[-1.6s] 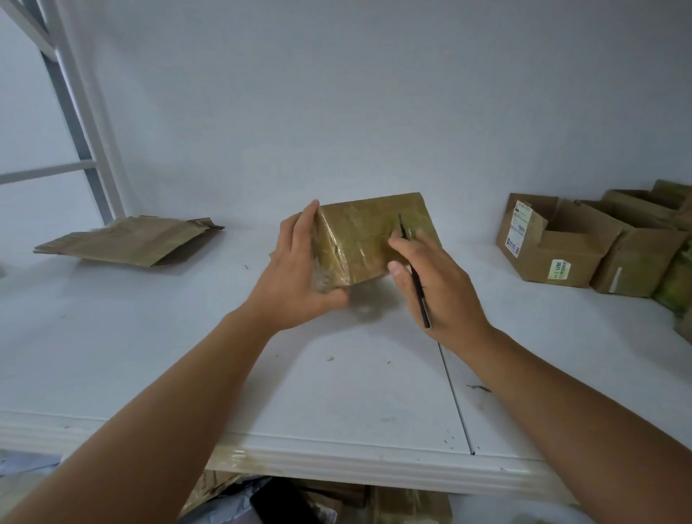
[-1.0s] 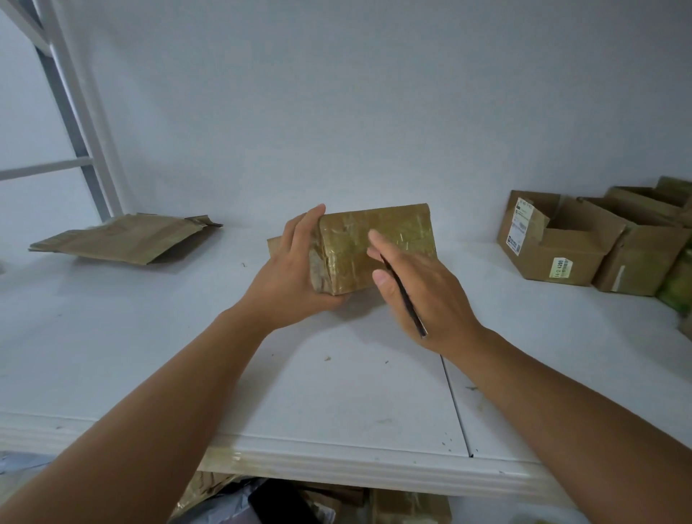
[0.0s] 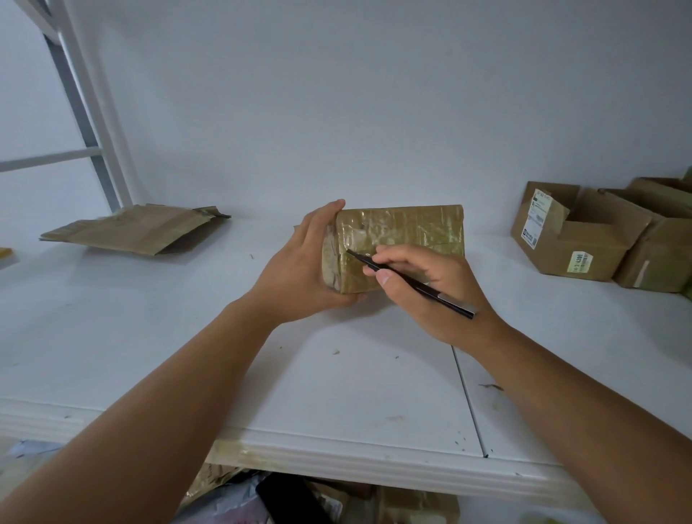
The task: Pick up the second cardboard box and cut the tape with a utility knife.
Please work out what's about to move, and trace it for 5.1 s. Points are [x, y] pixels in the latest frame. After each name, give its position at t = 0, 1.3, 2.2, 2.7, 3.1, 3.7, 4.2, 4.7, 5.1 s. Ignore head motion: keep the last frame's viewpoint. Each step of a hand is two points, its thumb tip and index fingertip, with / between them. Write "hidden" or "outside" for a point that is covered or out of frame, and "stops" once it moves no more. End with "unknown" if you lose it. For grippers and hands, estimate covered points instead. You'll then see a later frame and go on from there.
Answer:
small taped cardboard box with red-stamped label: [391, 244] [394, 250] [361, 252] [346, 251] [338, 252] [327, 246] [333, 245] [340, 239] [354, 231]
black utility knife: [414, 284] [433, 272] [425, 277] [429, 281] [432, 284] [445, 271] [407, 278] [402, 243] [394, 236]
left hand: [365, 299]/[344, 201] [354, 297]/[343, 212] [355, 283]/[345, 210] [337, 290]/[339, 212] [325, 289]/[330, 212] [313, 284]/[304, 206] [323, 287]/[312, 205] [333, 284]/[311, 202] [359, 284]/[331, 196]
right hand: [382, 271]/[370, 264] [397, 268]/[389, 255] [393, 274]/[387, 264] [407, 272]/[407, 274] [410, 276]/[414, 282] [425, 261]/[415, 256] [422, 263]/[400, 258] [408, 254]/[405, 260] [400, 251]/[397, 255]

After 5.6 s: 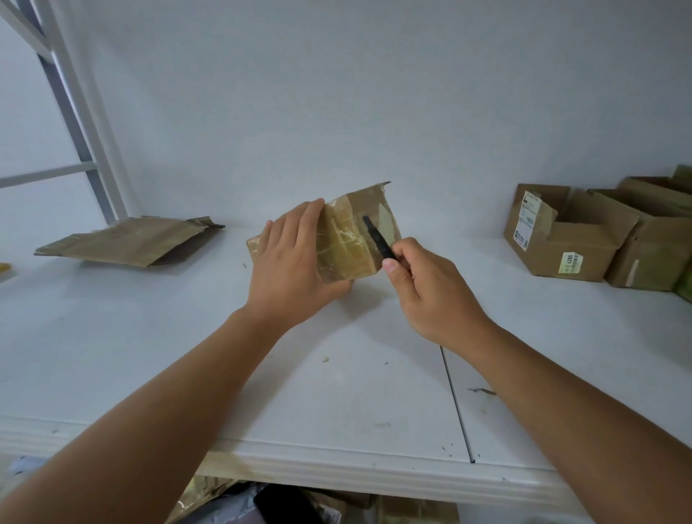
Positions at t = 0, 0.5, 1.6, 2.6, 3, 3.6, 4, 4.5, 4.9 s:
small taped cardboard box with red-stamped label: [333, 238] [330, 242] [323, 257] [316, 256] [346, 253] [352, 252] [356, 259] [361, 257] [358, 263]
black utility knife: [382, 244] [381, 253] [382, 289] [412, 253] [407, 258] [415, 266] [416, 270] [442, 248] [434, 254]
left hand: [349, 279]/[315, 205] [344, 286]/[318, 208] [340, 300]/[337, 239] [292, 241]/[266, 216] [307, 275]/[293, 233] [305, 265]/[298, 232] [319, 283]/[297, 230] [331, 260]/[310, 237] [305, 225]/[287, 228]
right hand: [387, 260]/[394, 272] [386, 263]/[374, 228] [388, 291]/[362, 270] [418, 261]/[406, 240] [416, 268]/[407, 250] [401, 262]/[416, 257] [400, 279]/[415, 264] [424, 241]/[424, 250] [419, 246]/[426, 255]

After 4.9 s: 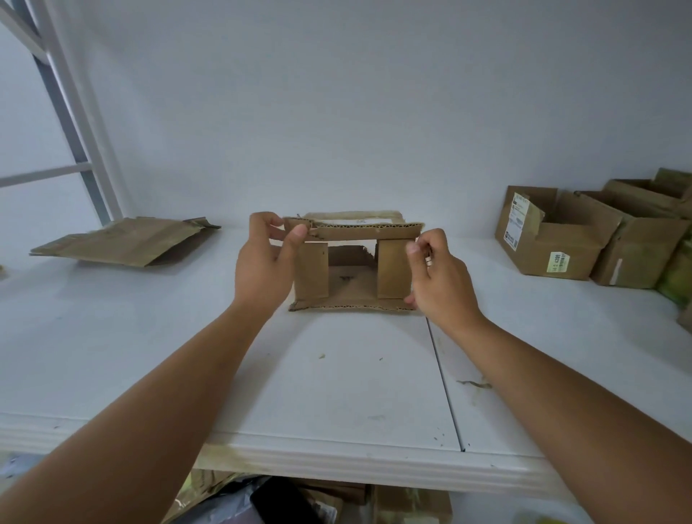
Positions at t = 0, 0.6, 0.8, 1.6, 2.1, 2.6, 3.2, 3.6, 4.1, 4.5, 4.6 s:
small taped cardboard box with red-stamped label: [353, 263] [361, 259] [363, 260] [349, 263] [335, 271] [345, 285] [346, 314] [347, 315] [336, 308] [320, 312] [309, 307]
black utility knife: [426, 254] [423, 259] [423, 260] [429, 272] [419, 273] [404, 282] [393, 295] [399, 297] [408, 285] [389, 287] [383, 281]
left hand: [301, 226]/[283, 228] [342, 261]/[307, 223] [346, 269]/[304, 222] [279, 265]/[285, 208] [266, 234]/[275, 262] [315, 283]/[316, 272] [365, 327]/[353, 287] [358, 321]/[343, 281] [321, 297]/[289, 266] [259, 308]/[265, 283] [239, 309]/[251, 290]
right hand: [412, 246]/[419, 254] [380, 267]/[426, 253] [385, 266]/[425, 254] [411, 274]/[426, 262] [392, 265]/[404, 285] [378, 297]/[400, 295] [366, 306]/[389, 307] [372, 307]/[398, 309] [375, 293]/[398, 293] [352, 307]/[382, 299] [340, 302]/[374, 292]

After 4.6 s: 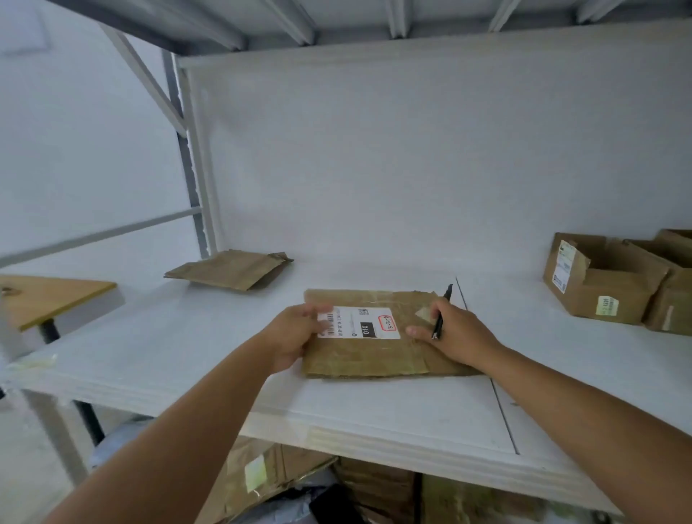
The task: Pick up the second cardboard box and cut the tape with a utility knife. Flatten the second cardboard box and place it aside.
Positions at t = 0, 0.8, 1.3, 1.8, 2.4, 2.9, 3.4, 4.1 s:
small taped cardboard box with red-stamped label: [373, 333] [210, 269] [223, 264] stops
black utility knife: [442, 313] [328, 304] [324, 300] [306, 299] [326, 295] [428, 301] [621, 339] outside
left hand: [326, 328]/[334, 314] [237, 284]/[191, 268] [243, 273]/[199, 261] [259, 300]/[227, 275] [267, 284]/[238, 253] [366, 316]/[336, 265] [565, 350]/[520, 275] outside
right hand: [406, 328]/[434, 323] [300, 325]/[319, 296] [296, 320]/[315, 295] [279, 318]/[301, 304] [294, 324]/[319, 289] [390, 334]/[418, 275] [572, 365]/[598, 303] outside

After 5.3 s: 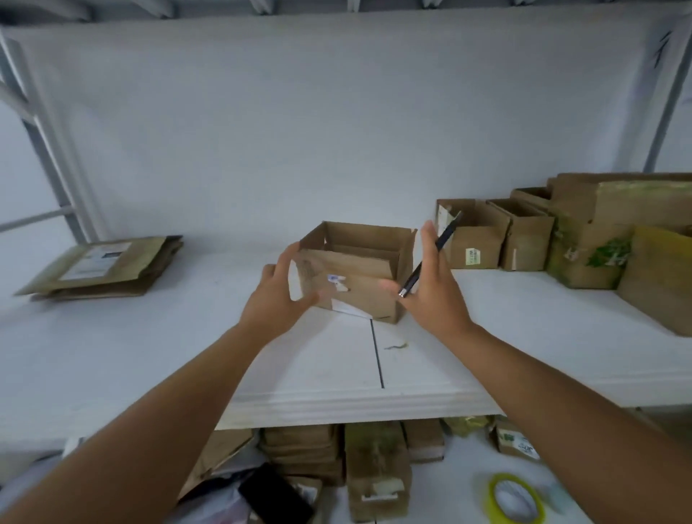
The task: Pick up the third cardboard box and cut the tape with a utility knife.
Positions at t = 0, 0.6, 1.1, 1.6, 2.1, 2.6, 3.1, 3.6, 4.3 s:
black utility knife: [428, 257] [385, 267] [393, 261] [396, 256] [394, 264] [403, 255] [368, 245] [351, 272] [332, 270]
cardboard box with torn white label: [355, 270] [338, 264] [334, 236] [337, 258] [344, 271] [349, 263] [332, 258] [322, 247] [333, 247]
left hand: [328, 292]/[296, 244] [306, 282]/[281, 268] [298, 269]/[274, 239] [300, 277]/[281, 241] [306, 305]/[286, 249] [320, 297]/[282, 232] [320, 290]/[273, 229] [318, 270]/[260, 221] [320, 279]/[271, 220]
right hand: [381, 281]/[422, 225] [346, 279]/[371, 266] [361, 256]/[376, 252] [365, 254]/[376, 252] [361, 275]/[378, 265] [374, 251]/[388, 244] [354, 271]/[352, 224] [319, 267]/[329, 260] [321, 261]/[316, 245]

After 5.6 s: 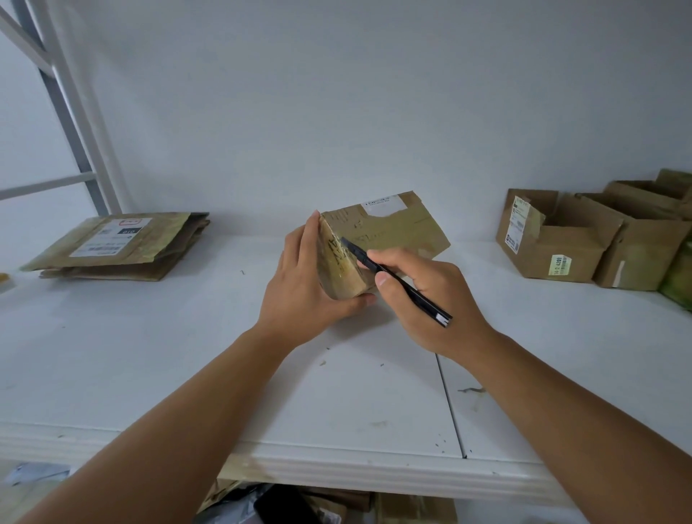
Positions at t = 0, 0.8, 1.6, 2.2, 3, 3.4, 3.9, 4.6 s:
black utility knife: [397, 282] [398, 278] [401, 277] [401, 278] [400, 281] [440, 270] [409, 276] [408, 292]
cardboard box with torn white label: [378, 238] [380, 241] [381, 243] [385, 244] [373, 242] [367, 254] [378, 245] [378, 242]
left hand: [373, 299]/[317, 207] [366, 300]/[313, 206] [365, 304]/[318, 210] [367, 309]/[325, 211] [360, 294]/[306, 212] [358, 296]/[296, 218] [354, 304]/[308, 212] [347, 302]/[309, 210]
right hand: [383, 270]/[369, 253] [384, 265]/[372, 251] [386, 263]/[373, 247] [388, 265]/[375, 249] [385, 269]/[368, 260] [423, 255]/[409, 236] [392, 266]/[380, 238] [394, 281]/[375, 266]

